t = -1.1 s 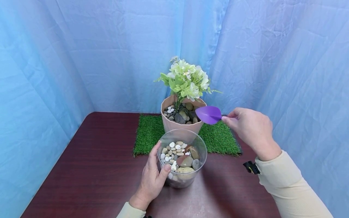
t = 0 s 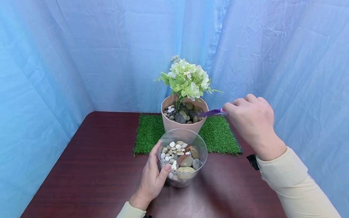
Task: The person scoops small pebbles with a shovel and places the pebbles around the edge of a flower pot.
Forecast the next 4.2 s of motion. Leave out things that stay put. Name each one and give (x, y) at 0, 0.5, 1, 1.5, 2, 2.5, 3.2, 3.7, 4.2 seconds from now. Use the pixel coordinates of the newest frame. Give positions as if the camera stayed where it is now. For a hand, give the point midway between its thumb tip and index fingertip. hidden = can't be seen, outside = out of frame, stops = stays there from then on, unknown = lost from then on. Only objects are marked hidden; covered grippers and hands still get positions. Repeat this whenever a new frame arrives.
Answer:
small purple shovel with pink handle: (212, 113) (205, 115) (205, 115) (204, 115) (203, 115) (199, 118) (198, 142) (196, 146) (195, 147)
right hand: (231, 108) (217, 112) (216, 112) (216, 113) (216, 114) (216, 119) (211, 138) (209, 139) (212, 137)

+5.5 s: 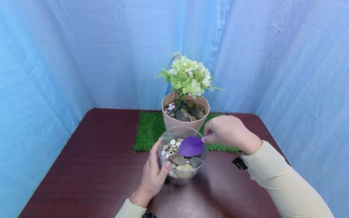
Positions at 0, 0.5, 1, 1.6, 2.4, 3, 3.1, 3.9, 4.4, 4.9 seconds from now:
small purple shovel with pink handle: (194, 145) (190, 148) (187, 151) (183, 157) (184, 155) (185, 152) (186, 150) (188, 140) (189, 129) (190, 121)
large reddish-brown and gray stone: (177, 159) (172, 160) (172, 160) (172, 163) (171, 159) (170, 155) (171, 152) (173, 141) (175, 128) (177, 117)
right hand: (207, 142) (204, 144) (200, 147) (196, 152) (199, 150) (201, 149) (201, 148) (205, 141) (207, 132) (204, 124)

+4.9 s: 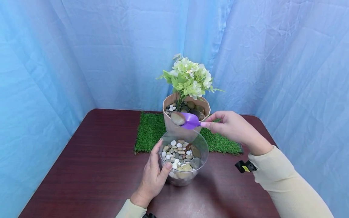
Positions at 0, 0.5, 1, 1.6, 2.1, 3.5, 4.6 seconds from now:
small purple shovel with pink handle: (191, 122) (190, 116) (188, 113) (186, 113) (184, 115) (184, 113) (187, 111)
large reddish-brown and gray stone: (178, 118) (178, 113) (175, 110) (173, 110) (173, 112) stops
right hand: (205, 125) (202, 120) (199, 117) (194, 116) (193, 116) (190, 115) (196, 113)

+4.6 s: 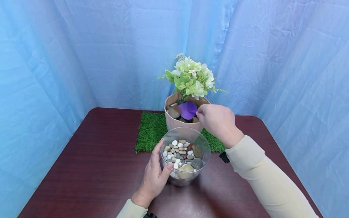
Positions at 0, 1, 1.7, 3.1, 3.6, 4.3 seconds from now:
small purple shovel with pink handle: (189, 111) (192, 111) (194, 111) (193, 134) (195, 142) (196, 154)
right hand: (198, 114) (201, 114) (205, 115) (209, 136) (210, 141) (210, 149)

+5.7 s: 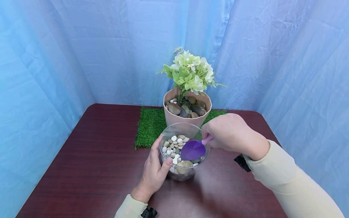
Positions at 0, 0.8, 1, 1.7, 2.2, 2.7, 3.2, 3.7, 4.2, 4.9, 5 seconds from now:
small purple shovel with pink handle: (195, 149) (196, 148) (196, 148) (197, 147) (193, 152) (193, 152) (192, 153) (189, 154) (188, 155) stops
large cream oval stone: (185, 165) (185, 165) (185, 165) (185, 165) (184, 166) (184, 165) (182, 165) (179, 162) (176, 160) (174, 156) (174, 156)
right hand: (208, 143) (208, 141) (209, 140) (207, 137) (205, 141) (206, 142) (206, 143) (204, 147) stops

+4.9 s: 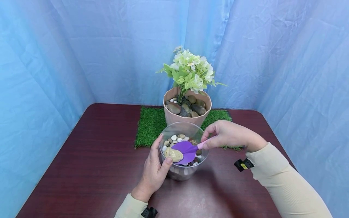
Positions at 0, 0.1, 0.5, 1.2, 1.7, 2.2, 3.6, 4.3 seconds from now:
small purple shovel with pink handle: (187, 152) (187, 152) (186, 151) (189, 143) (193, 136) (197, 128) (203, 111) (204, 107)
large cream oval stone: (174, 155) (174, 155) (173, 153) (176, 143) (180, 136) (184, 126) (192, 106) (193, 102)
right hand: (202, 146) (202, 146) (202, 145) (207, 140) (212, 135) (216, 128) (217, 115) (216, 109)

